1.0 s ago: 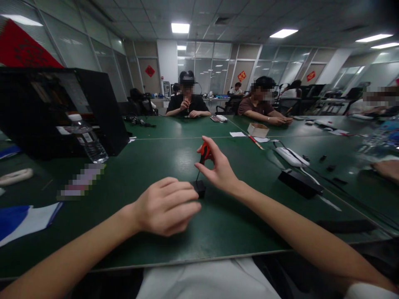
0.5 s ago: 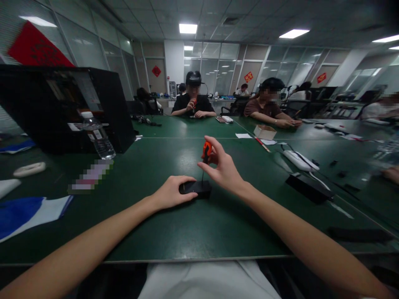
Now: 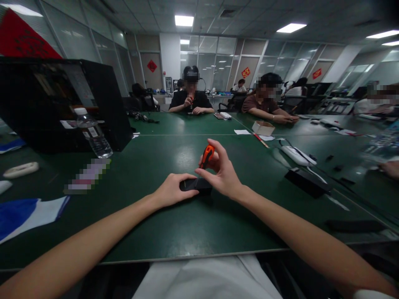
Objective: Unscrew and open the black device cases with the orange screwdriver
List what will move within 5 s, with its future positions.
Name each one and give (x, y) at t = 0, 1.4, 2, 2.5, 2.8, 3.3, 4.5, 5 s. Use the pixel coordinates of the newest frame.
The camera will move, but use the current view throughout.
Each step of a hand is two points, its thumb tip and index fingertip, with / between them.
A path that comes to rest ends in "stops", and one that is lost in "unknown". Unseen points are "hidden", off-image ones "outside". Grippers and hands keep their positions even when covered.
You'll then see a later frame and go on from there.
orange and black screwdriver: (204, 162) (199, 168) (198, 167) (199, 165) (208, 168) (228, 160) (219, 167) (220, 166)
left hand: (197, 192)/(199, 181) (199, 184)/(197, 187) (193, 170)/(203, 167) (199, 173)/(202, 170) (204, 176)/(206, 173) (208, 187)/(206, 179) stops
right hand: (197, 171)/(206, 140) (191, 180)/(197, 185) (193, 180)/(194, 187) (194, 183)/(195, 187) (204, 177)/(204, 156) (227, 142)/(230, 145) (220, 150)/(222, 153) (219, 149)/(221, 153)

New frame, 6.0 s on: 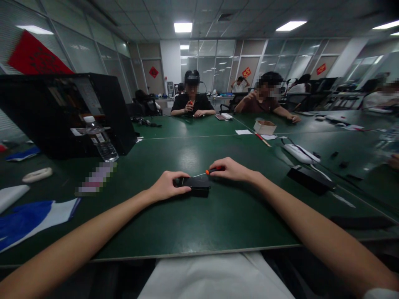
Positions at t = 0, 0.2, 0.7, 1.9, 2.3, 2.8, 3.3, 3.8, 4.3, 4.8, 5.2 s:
left hand: (190, 190)/(190, 180) (190, 189)/(190, 179) (190, 189)/(190, 179) (190, 188)/(190, 179) (191, 189)/(190, 179) (188, 190)/(188, 179) (188, 190)/(188, 179) (186, 186)/(188, 178) (183, 176)/(186, 179) stops
right hand: (210, 175)/(207, 174) (209, 175)/(204, 173) (206, 179)/(201, 177) (200, 192)/(198, 181) (201, 191)/(199, 181) (202, 190)/(199, 180) (201, 190)/(199, 180) (201, 187)/(197, 180) (202, 175)/(201, 177) stops

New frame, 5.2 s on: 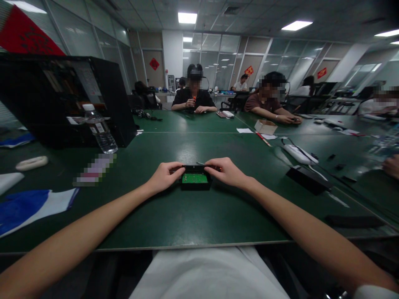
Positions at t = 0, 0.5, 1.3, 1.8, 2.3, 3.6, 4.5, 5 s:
black device case: (196, 182) (195, 182) (195, 181) (195, 182) (268, 145) hidden (280, 158) (280, 158)
flat black case lid: (195, 169) (194, 169) (194, 169) (183, 155) (184, 166) (244, 141) (279, 150) (280, 151)
left hand: (186, 171)/(189, 169) (195, 186)/(194, 161) (194, 181)/(195, 168) (176, 153)/(176, 157) (179, 159)/(178, 162) (190, 175)/(191, 168) (190, 175)/(192, 173) (190, 176)/(192, 175)
right hand: (205, 169)/(202, 170) (205, 170)/(201, 170) (205, 170)/(201, 170) (197, 189)/(192, 174) (265, 145)/(270, 142) (242, 149)/(242, 146) (280, 151)/(281, 151) (278, 150)/(282, 149)

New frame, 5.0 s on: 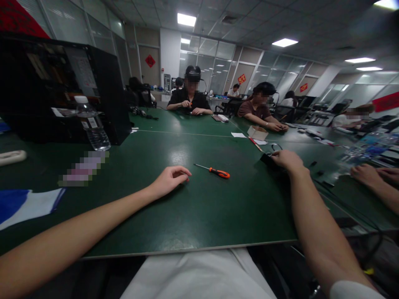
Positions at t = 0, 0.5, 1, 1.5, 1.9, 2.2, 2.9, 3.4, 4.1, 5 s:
black device case: (296, 184) (296, 184) (296, 184) (291, 186) (275, 189) (217, 190) (203, 191) (203, 193) (204, 193) (205, 196)
left hand: (189, 177)/(191, 177) (189, 178)/(191, 178) (189, 179)/(192, 179) (189, 179)/(191, 180) (189, 178)/(191, 180) (196, 198)/(198, 170) (196, 198)/(201, 183) (196, 199)/(202, 184) stops
right hand: (270, 156)/(273, 155) (266, 158)/(268, 157) (265, 159)/(267, 155) (287, 169)/(296, 173) (282, 195)/(284, 189) (226, 194)/(222, 188) (209, 178)/(206, 174) (206, 178)/(204, 174) (209, 175)/(205, 171) (207, 175)/(207, 171)

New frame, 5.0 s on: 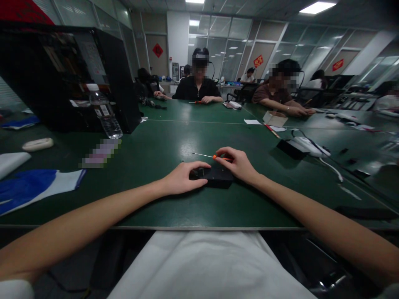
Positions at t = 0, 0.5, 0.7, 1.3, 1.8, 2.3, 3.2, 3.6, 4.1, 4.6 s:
orange and black screwdriver: (216, 158) (219, 153) (228, 147) (247, 139) (248, 143) (245, 144) (237, 143) (235, 141) (236, 142) (233, 149)
right hand: (215, 159)/(215, 155) (220, 153)/(231, 137) (230, 144)/(241, 131) (251, 134)/(260, 112) (256, 136)/(264, 124) (251, 140)/(258, 126) (229, 153)/(242, 120) (231, 154)/(243, 119) (226, 154)/(243, 118) (225, 163)/(249, 127)

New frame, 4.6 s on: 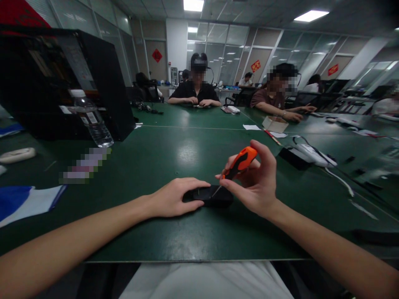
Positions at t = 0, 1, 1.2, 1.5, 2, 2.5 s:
left hand: (203, 206)/(213, 188) (200, 205)/(214, 196) (205, 203)/(216, 197) (213, 195)/(223, 198) (217, 203)/(223, 191) (211, 196)/(217, 182)
right hand: (222, 184)/(251, 144) (223, 180)/(238, 139) (225, 181)/(238, 139) (220, 190)/(240, 144) (223, 187)/(239, 142) (225, 180)/(238, 139)

